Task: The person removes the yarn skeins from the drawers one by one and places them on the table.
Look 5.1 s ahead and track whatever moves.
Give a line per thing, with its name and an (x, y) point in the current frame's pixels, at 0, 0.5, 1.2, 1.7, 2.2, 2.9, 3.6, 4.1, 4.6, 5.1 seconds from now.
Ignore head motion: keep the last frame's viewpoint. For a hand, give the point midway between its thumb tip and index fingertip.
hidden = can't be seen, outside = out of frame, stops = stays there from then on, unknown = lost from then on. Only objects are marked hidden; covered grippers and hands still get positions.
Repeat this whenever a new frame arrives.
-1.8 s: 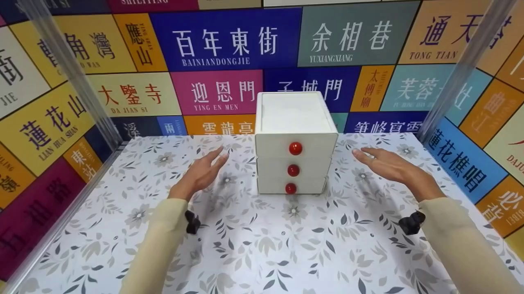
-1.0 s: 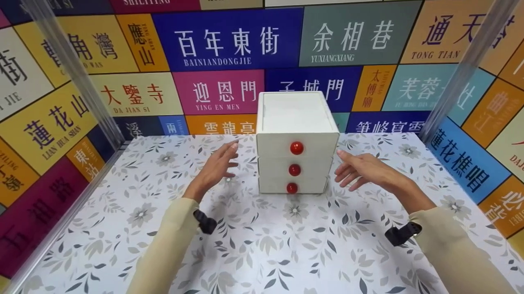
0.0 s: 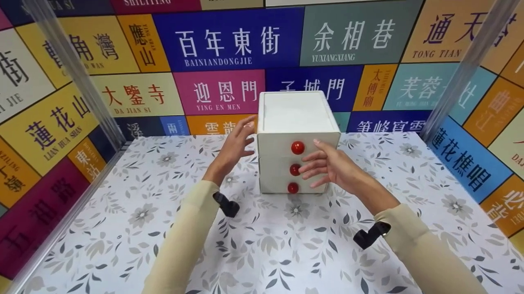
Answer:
white drawer with red knob: (298, 145) (298, 145) (298, 145) (298, 145) (299, 145) (299, 148) (299, 152) (301, 155) (301, 158) (303, 162)
long coral-pink yarn skein: hidden hidden hidden hidden hidden hidden (277, 142) (278, 146) (278, 149) (280, 156)
round pink yarn ball: hidden hidden hidden hidden hidden hidden (318, 143) (320, 147) (322, 152) (323, 159)
left hand: (260, 116) (266, 109) (269, 112) (270, 114) stops
right hand: (313, 147) (307, 146) (302, 145) (298, 145) (299, 146) (302, 152) (302, 159) (302, 164) (302, 171) (303, 182)

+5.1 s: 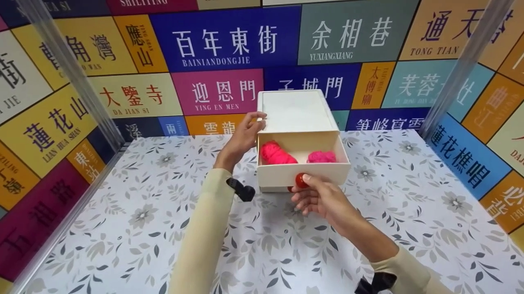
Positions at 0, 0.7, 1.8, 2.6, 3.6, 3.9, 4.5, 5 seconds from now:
white drawer with red knob: (302, 161) (304, 166) (306, 172) stops
long coral-pink yarn skein: (278, 155) (279, 164) (280, 176) stops
round pink yarn ball: (322, 158) (324, 167) (326, 179) stops
right hand: (303, 180) (305, 191) (306, 207) (307, 208) (307, 216) (311, 222) (299, 188) (290, 161)

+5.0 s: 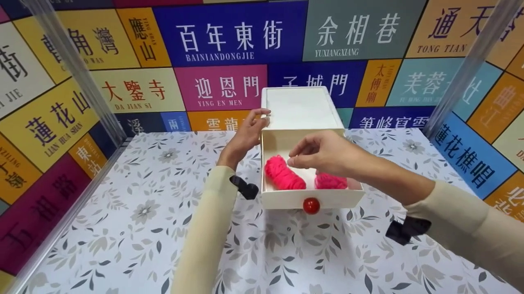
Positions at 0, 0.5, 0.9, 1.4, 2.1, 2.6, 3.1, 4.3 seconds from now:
long coral-pink yarn skein: (283, 175) (283, 175) (283, 175) (284, 178) (294, 170) (314, 153) (339, 142) (371, 141)
right hand: (296, 159) (282, 154) (278, 165) (277, 174) (286, 161) (302, 141) (329, 128) (372, 124)

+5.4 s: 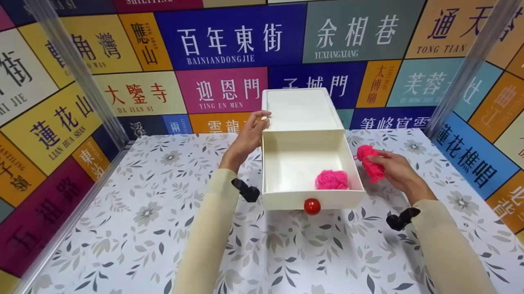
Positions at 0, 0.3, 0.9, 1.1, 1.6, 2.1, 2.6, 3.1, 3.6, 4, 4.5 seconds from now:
long coral-pink yarn skein: (371, 163) (369, 168) (368, 175) (366, 179) stops
right hand: (375, 150) (371, 155) (371, 159) (374, 155) (369, 143) (366, 134) (361, 127) (351, 123) (336, 144) (325, 167) (328, 179)

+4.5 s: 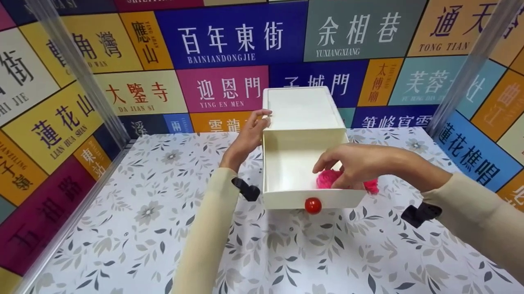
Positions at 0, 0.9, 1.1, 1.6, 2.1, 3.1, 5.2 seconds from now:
round pink yarn ball: (331, 180) (326, 179) (326, 175) (330, 156) (358, 139) (394, 144) hidden
right hand: (329, 178) (324, 181) (322, 174) (329, 149) (358, 128) (396, 133) unknown

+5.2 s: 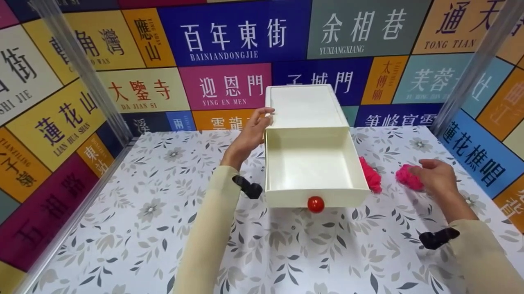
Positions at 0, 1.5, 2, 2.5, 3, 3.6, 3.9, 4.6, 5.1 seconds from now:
white drawer with red knob: (315, 170) (315, 170) (315, 170) (315, 170) (315, 170) (315, 168) (315, 166) (312, 158) (309, 151)

